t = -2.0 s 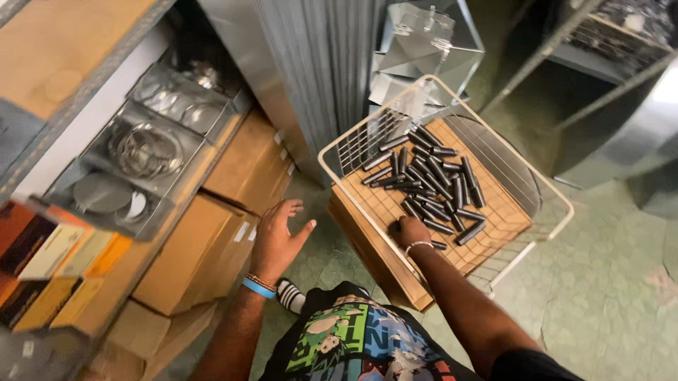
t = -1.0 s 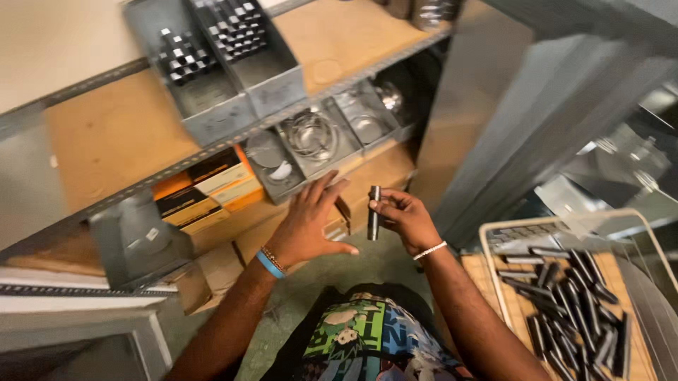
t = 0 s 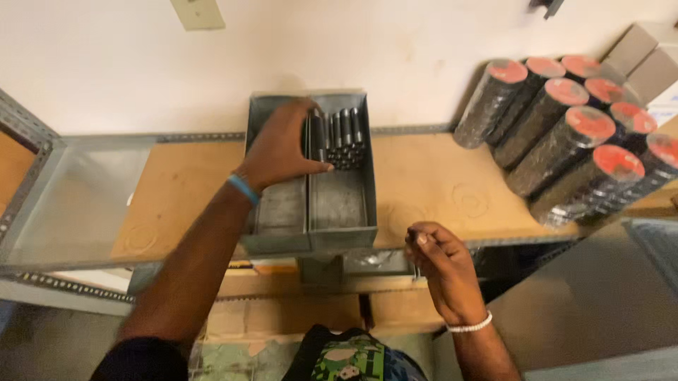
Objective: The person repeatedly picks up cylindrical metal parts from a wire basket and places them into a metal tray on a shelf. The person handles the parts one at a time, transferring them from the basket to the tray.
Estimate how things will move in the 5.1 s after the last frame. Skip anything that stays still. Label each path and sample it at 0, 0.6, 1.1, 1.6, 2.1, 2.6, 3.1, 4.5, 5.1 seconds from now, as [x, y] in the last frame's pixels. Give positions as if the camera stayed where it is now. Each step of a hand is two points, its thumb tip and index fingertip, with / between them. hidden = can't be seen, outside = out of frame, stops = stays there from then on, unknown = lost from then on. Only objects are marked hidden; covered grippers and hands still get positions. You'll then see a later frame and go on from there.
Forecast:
dark metal cylinder: [319, 135] [335, 125] hidden hidden hidden hidden hidden hidden hidden
dark metal cylinder: hidden hidden hidden hidden hidden outside outside [319, 125] [326, 125]
left hand: [332, 168]/[321, 115] [342, 152]/[338, 114] [391, 335]/[405, 289] outside outside outside outside [324, 153]/[321, 111] [336, 149]/[331, 115]
right hand: [420, 237]/[414, 232] [459, 230]/[443, 229] outside/[509, 364] outside outside outside outside [455, 258]/[445, 248] [449, 256]/[437, 246]

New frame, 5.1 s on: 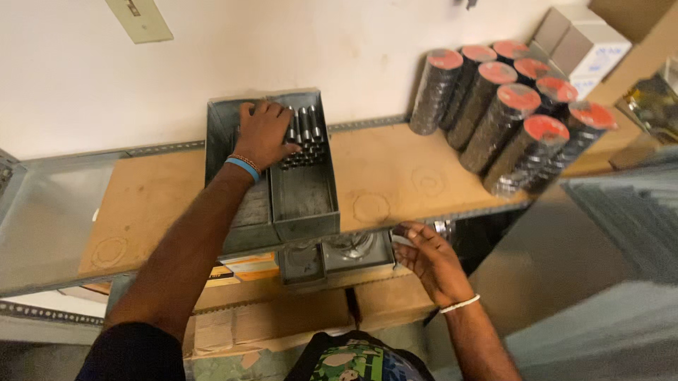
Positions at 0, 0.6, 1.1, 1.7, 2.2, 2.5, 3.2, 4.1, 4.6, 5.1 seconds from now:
dark metal cylinder: outside outside outside outside outside outside [284, 213] [292, 105] hidden hidden
left hand: [298, 147]/[290, 115] [377, 324]/[382, 279] outside outside outside outside [301, 243]/[299, 179] [297, 123]/[293, 100] [356, 254]/[375, 211] outside/[421, 345]
right hand: [412, 233]/[402, 227] outside outside outside outside outside [360, 271]/[359, 261] [394, 203]/[388, 207] [437, 267]/[419, 263] outside

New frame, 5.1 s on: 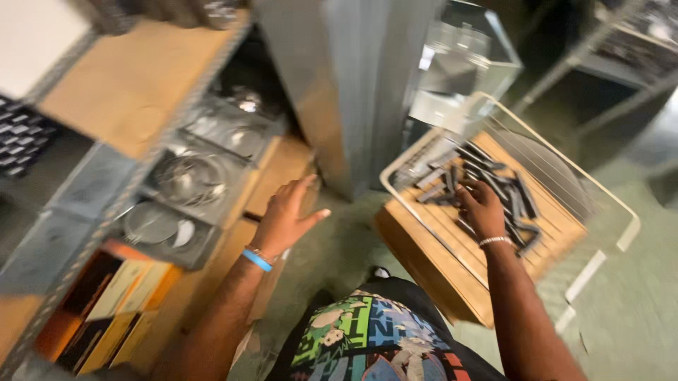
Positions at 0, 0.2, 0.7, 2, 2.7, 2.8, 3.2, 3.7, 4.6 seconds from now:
dark metal cylinder: [481, 232] [481, 232] [461, 227] [262, 245] outside outside outside hidden hidden
dark metal cylinder: [549, 247] [549, 247] [549, 247] hidden hidden hidden hidden hidden [538, 237]
left hand: [326, 212]/[315, 175] [352, 217]/[339, 185] [399, 233]/[380, 206] [289, 266]/[248, 221] outside [10, 116]/outside [21, 124]/outside [207, 174]/[184, 148] [373, 217]/[360, 199]
right hand: [453, 187]/[459, 184] [486, 219]/[495, 213] [461, 236]/[466, 228] [279, 242]/[269, 242] [207, 113]/[202, 118] [204, 109]/[198, 117] [207, 99]/[203, 111] [305, 122]/[287, 142] [496, 235]/[512, 240]

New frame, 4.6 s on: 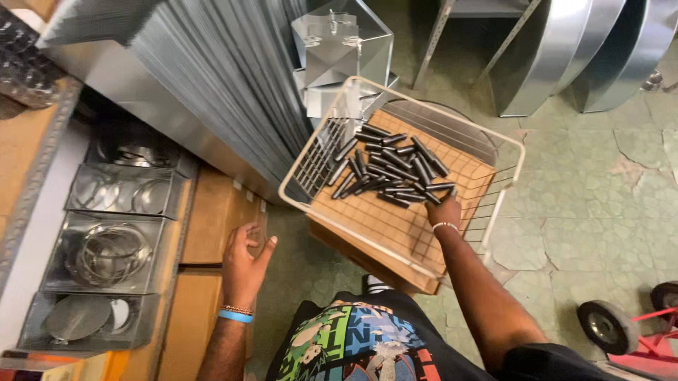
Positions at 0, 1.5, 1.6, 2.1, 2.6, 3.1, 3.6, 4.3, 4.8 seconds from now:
dark metal cylinder: [450, 195] [163, 311] [127, 332] outside outside hidden hidden hidden hidden
left hand: [273, 240]/[257, 226] [193, 338]/[126, 300] [163, 348]/[91, 329] outside outside outside [164, 268]/[145, 260] [276, 248]/[261, 240] [283, 261]/[267, 255]
right hand: [423, 202]/[439, 202] [201, 294]/[187, 297] [169, 313]/[157, 319] [32, 292]/[24, 303] [11, 249]/[4, 260] [64, 204]/[66, 231] [289, 202]/[289, 202] [402, 202]/[404, 188] [398, 200]/[403, 188]

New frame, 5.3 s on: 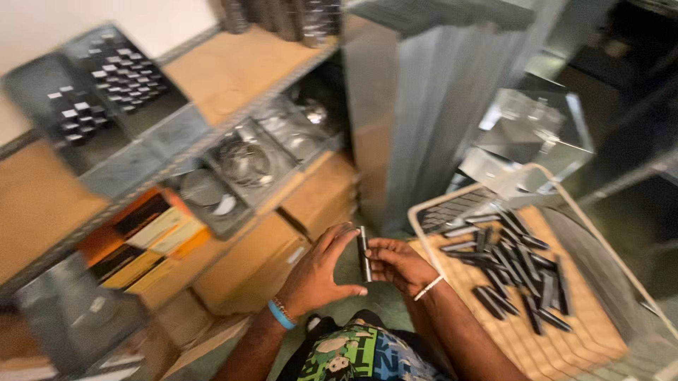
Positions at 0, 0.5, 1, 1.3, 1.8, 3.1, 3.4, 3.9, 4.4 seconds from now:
dark metal cylinder: [363, 254] [261, 213] [117, 69] [105, 65] hidden hidden hidden hidden hidden
dark metal cylinder: [488, 303] hidden hidden hidden hidden [477, 282] [470, 286] [431, 243] [265, 239]
left hand: [365, 292]/[359, 230] [272, 234]/[245, 191] [149, 94]/[104, 52] [121, 86]/[99, 59] [146, 73]/[127, 50] [399, 261]/[400, 232] [401, 273]/[400, 243] [394, 293]/[389, 238] [290, 269]/[270, 213]
right hand: [367, 254]/[362, 248] [280, 213]/[270, 210] [257, 127]/[248, 130] [258, 107]/[248, 112] [271, 105]/[258, 119] [474, 295]/[481, 283] [466, 292]/[477, 282] [423, 241]/[424, 239] [288, 238]/[288, 237]

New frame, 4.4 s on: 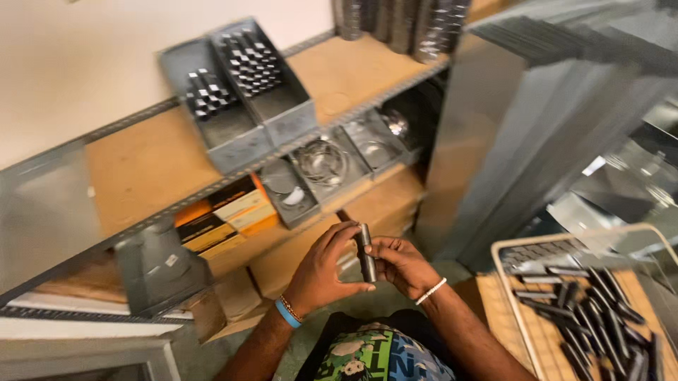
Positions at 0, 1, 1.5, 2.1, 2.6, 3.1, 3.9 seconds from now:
dark metal cylinder: [366, 253] [214, 80] [219, 79] hidden hidden hidden hidden
dark metal cylinder: hidden hidden hidden hidden hidden [560, 349] [487, 228]
left hand: [372, 285]/[363, 226] [230, 101]/[212, 71] [227, 90]/[217, 73] [363, 173]/[358, 162] [457, 264]/[449, 255] [488, 301]/[475, 289] [370, 228]/[356, 202]
right hand: [365, 251]/[364, 250] [325, 120]/[324, 119] [340, 105]/[331, 114] [456, 206]/[433, 207] [534, 326]/[548, 328] [550, 357]/[567, 349] [479, 237]/[484, 231]

